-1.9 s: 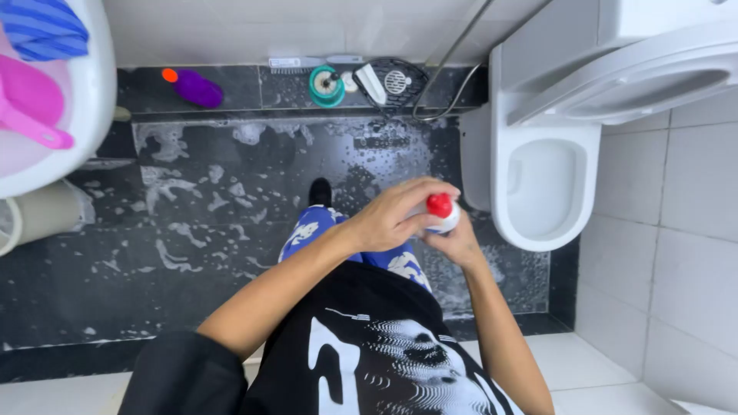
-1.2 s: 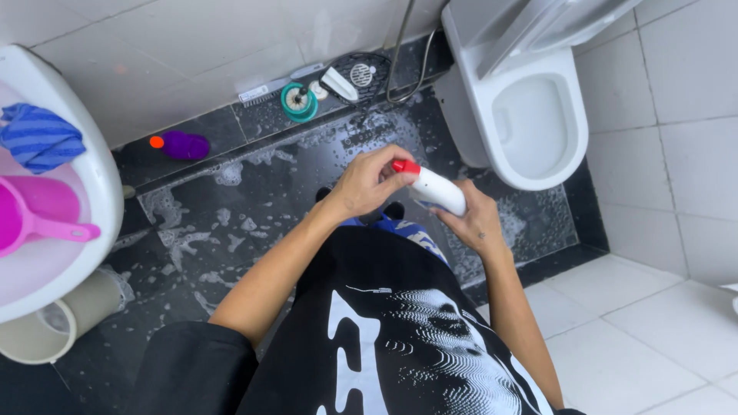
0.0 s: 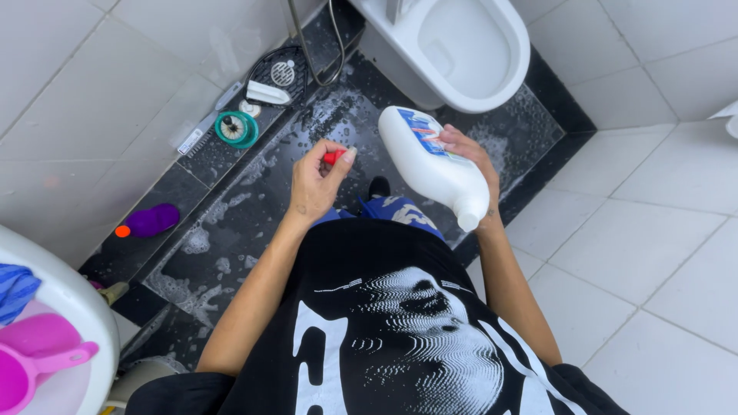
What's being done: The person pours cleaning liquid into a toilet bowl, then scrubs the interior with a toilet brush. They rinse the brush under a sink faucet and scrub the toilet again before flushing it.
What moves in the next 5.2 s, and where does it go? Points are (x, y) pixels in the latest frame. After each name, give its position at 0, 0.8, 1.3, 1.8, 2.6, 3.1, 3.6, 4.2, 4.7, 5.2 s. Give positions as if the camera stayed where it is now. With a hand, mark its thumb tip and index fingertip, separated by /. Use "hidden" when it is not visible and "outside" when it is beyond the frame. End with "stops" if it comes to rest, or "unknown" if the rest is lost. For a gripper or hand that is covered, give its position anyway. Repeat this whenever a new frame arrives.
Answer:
white cleaner bottle with blue label: (432, 165) (440, 174) (564, 72) (535, 18) (460, 49) (434, 43) (433, 69) (455, 96) (436, 180) (336, 306)
red bottle cap: (333, 157) (403, 138) (405, 143) (443, 165) (442, 69) (418, 61) (431, 97) (417, 107) (374, 157) (256, 313)
left hand: (351, 154)/(345, 156) (391, 129)/(414, 131) (395, 134)/(406, 139) (432, 162)/(444, 165) (452, 59)/(434, 71) (429, 52)/(414, 61) (437, 83)/(429, 95) (428, 89)/(424, 95) (386, 140)/(394, 128) (255, 299)/(258, 300)
right hand: (427, 189)/(446, 151) (440, 179)/(457, 158) (561, 78)/(581, 53) (513, 27)/(494, 4) (461, 43)/(461, 45) (433, 36)/(429, 41) (428, 65)/(425, 70) (463, 106)/(464, 86) (433, 181)/(417, 158) (313, 294)/(313, 286)

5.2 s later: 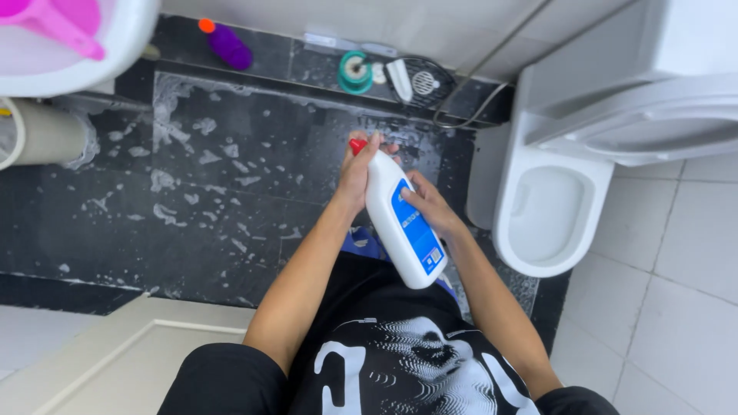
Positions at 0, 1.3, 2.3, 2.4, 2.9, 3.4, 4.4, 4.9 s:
white cleaner bottle with blue label: (404, 218) (303, 122) outside outside outside outside outside outside
red bottle cap: (357, 145) (247, 89) outside outside outside outside outside outside
toilet brush with black handle: (356, 68) (356, 68) (356, 68) (356, 68) (353, 76) (342, 88) (364, 85) (366, 128)
left hand: (378, 139)/(369, 141) (263, 84)/(254, 92) outside outside outside outside outside outside
right hand: (401, 190)/(399, 185) (302, 126)/(308, 104) (342, 12)/(330, 29) (350, 3)/(328, 22) (338, 30)/(329, 36) (326, 82)/(330, 81) (336, 87)/(337, 95) (360, 130)/(350, 137)

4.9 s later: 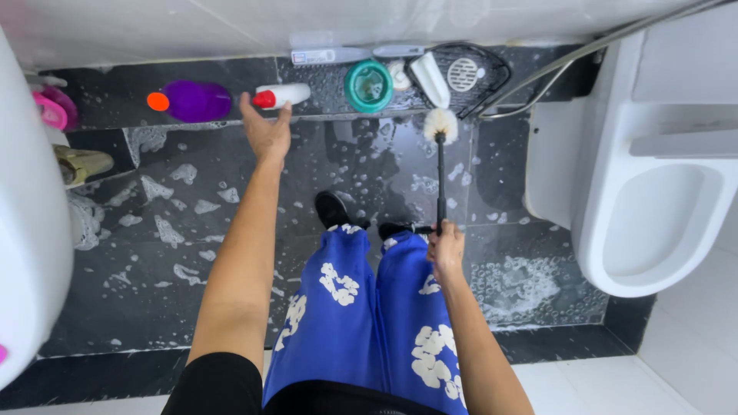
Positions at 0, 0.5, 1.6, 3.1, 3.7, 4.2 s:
toilet brush with black handle: (441, 175) (545, 223) (546, 163) (561, 269) (506, 187) (562, 187)
left hand: (289, 103)/(247, 91) (433, 193)/(414, 164) (561, 182)/(528, 175) (550, 191)/(522, 172) (551, 190)/(523, 170) (558, 191)/(526, 171)
right hand: (446, 218)/(435, 227) (580, 302)/(589, 294) (627, 237)/(629, 225) (691, 332)/(669, 301) (609, 246)/(616, 230) (619, 232)/(622, 217)

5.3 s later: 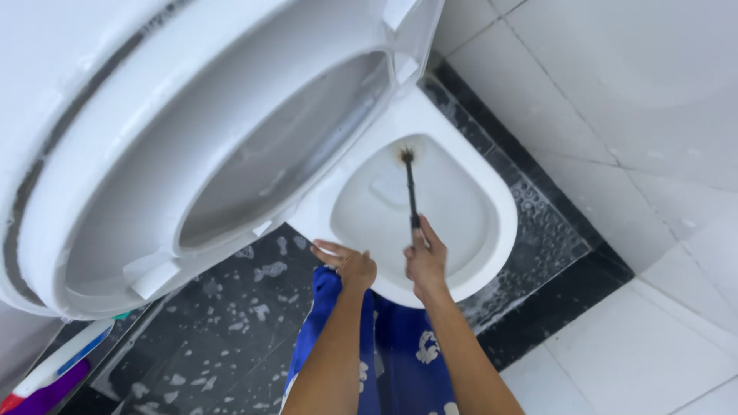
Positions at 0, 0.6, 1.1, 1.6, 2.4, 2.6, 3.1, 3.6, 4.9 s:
toilet brush with black handle: (411, 188) (468, 233) (452, 255) (422, 271) (443, 247) (384, 241) (379, 242) (368, 232) (382, 203)
right hand: (416, 231)/(420, 216) (500, 279)/(487, 243) (482, 301)/(462, 264) (470, 314)/(452, 287) (474, 284)/(462, 260) (420, 281)/(416, 265) (413, 283)/(407, 265) (393, 258)/(395, 234) (388, 237)/(392, 222)

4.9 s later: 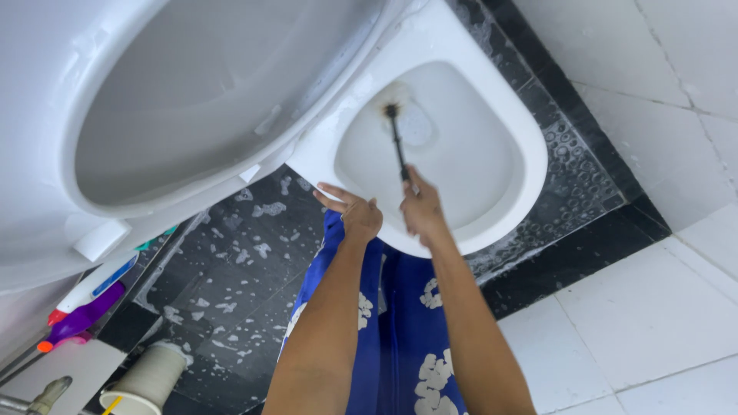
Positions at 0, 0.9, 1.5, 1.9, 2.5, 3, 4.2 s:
toilet brush with black handle: (398, 143) (429, 111) (436, 120) (449, 118) (433, 133) (443, 158) (541, 225)
left hand: (375, 199)/(318, 187) (376, 198)/(323, 187) (378, 197)/(324, 184) (379, 198)/(326, 183) (379, 200)/(324, 187) (379, 202)/(325, 192) (398, 212)/(348, 196)
right hand: (404, 182)/(409, 165) (443, 163)/(447, 142) (452, 159)/(452, 141) (461, 164)/(458, 145) (448, 159)/(442, 147) (447, 187)/(447, 176) (588, 289)/(570, 245)

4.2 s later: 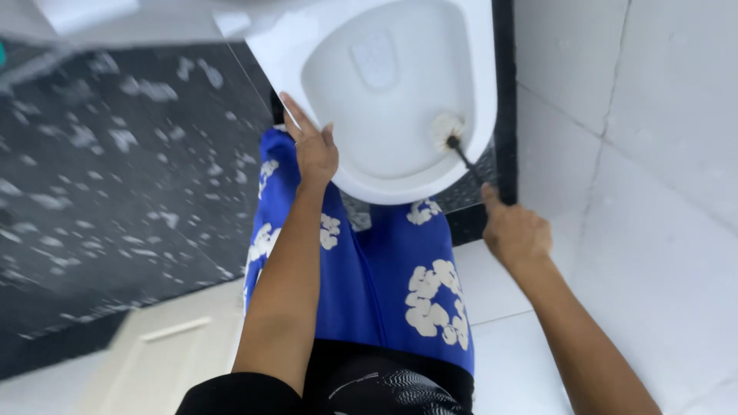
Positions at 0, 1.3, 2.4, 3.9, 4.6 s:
toilet brush with black handle: (468, 165) (386, 146) (365, 145) (430, 166) (413, 169)
left hand: (327, 136)/(276, 103) (351, 161)/(305, 137) (356, 164)/(308, 135) (357, 163)/(312, 134) (361, 164)/(315, 136)
right hand: (496, 221)/(486, 185) (418, 169)/(410, 156) (405, 178)/(391, 158) (463, 192)/(455, 176) (446, 197)/(436, 177)

